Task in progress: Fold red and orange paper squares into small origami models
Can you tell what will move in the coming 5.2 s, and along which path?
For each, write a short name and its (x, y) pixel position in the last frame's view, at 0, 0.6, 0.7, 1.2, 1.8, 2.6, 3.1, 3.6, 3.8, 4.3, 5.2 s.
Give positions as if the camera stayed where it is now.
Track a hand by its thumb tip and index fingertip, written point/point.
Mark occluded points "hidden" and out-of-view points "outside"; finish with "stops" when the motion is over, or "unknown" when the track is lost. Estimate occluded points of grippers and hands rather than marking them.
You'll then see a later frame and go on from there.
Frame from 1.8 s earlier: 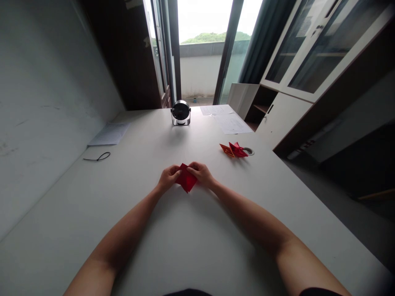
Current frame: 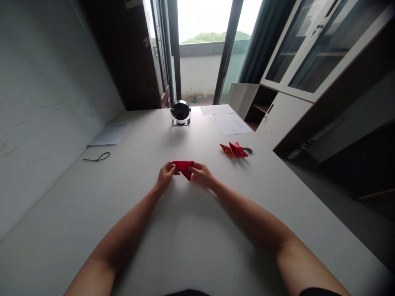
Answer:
left hand: (178, 167)/(178, 164) (183, 172)/(184, 166) (183, 172)/(185, 168) (182, 170)/(183, 170) (177, 167)/(177, 167) (179, 167)/(180, 168) (182, 170)/(181, 166) (179, 170)/(183, 163) (177, 169)/(183, 165) (181, 170)/(183, 167) (182, 172)/(183, 172)

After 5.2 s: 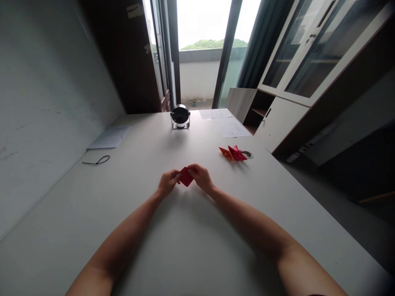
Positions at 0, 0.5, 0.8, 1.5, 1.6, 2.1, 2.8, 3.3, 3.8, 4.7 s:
left hand: (182, 175)/(183, 176) (175, 169)/(177, 171) (176, 170)/(176, 167) (178, 172)/(179, 172) (178, 172)/(178, 169) (179, 174)/(181, 172) (182, 175)/(183, 173) (181, 174)/(182, 175) (179, 172)/(179, 174) (179, 173)/(180, 171)

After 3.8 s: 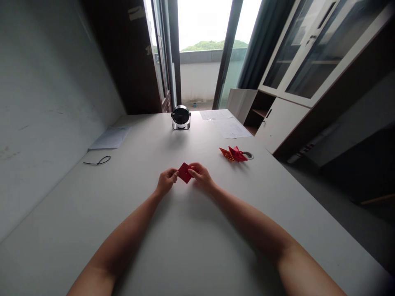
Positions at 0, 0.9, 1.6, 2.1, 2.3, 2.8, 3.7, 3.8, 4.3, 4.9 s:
right hand: (190, 170)/(190, 168) (188, 172)/(186, 173) (189, 171)/(189, 170) (186, 175)/(185, 177) (186, 176)/(185, 177) (190, 170)/(190, 174) (188, 173)/(187, 172) (188, 172)/(187, 173) (190, 171)/(187, 172) (187, 174)/(187, 176)

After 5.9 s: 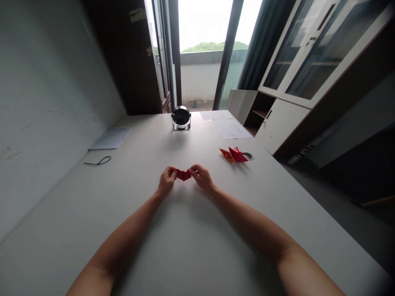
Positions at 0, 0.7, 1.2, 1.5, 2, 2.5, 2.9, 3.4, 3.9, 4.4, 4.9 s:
red origami paper: (183, 174) (181, 173) (182, 174) (182, 176) (183, 176) (182, 174) (183, 171) (216, 155) stops
left hand: (178, 171)/(177, 173) (174, 170)/(173, 170) (179, 173)/(180, 172) (179, 173)/(182, 173) (183, 176)/(184, 177) (179, 173)/(180, 174) (173, 170)/(173, 172) (167, 168)/(168, 170) (179, 178)/(175, 165) (180, 180)/(177, 167) (180, 179)/(178, 167)
right hand: (191, 171)/(191, 173) (188, 177)/(187, 175) (188, 175)/(186, 174) (187, 176)/(185, 176) (186, 178)/(186, 179) (187, 179)/(188, 180) (191, 175)/(192, 177) (223, 159)/(219, 157) (193, 176)/(193, 163) stops

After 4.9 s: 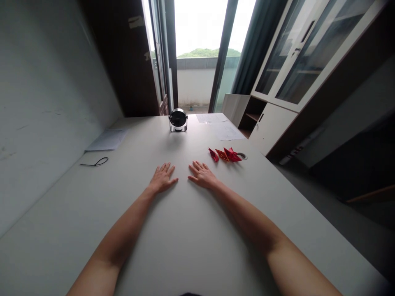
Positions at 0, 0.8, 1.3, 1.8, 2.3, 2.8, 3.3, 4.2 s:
red origami paper: (214, 155) (214, 155) (214, 155) (212, 154) (208, 157) (183, 175) (182, 177) (184, 167)
left hand: (177, 179)/(175, 167) (177, 179)/(175, 167) (176, 178)/(175, 168) (174, 177)/(175, 169) (173, 176)/(175, 170) (177, 175)/(179, 175) (176, 176)/(177, 177) (178, 172)/(176, 172)

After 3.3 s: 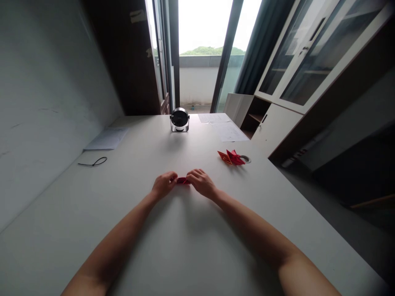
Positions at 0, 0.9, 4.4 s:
red origami paper: (183, 181) (185, 171) (172, 171)
left hand: (176, 179)/(178, 179) (179, 175)/(176, 175) (163, 167)/(165, 166)

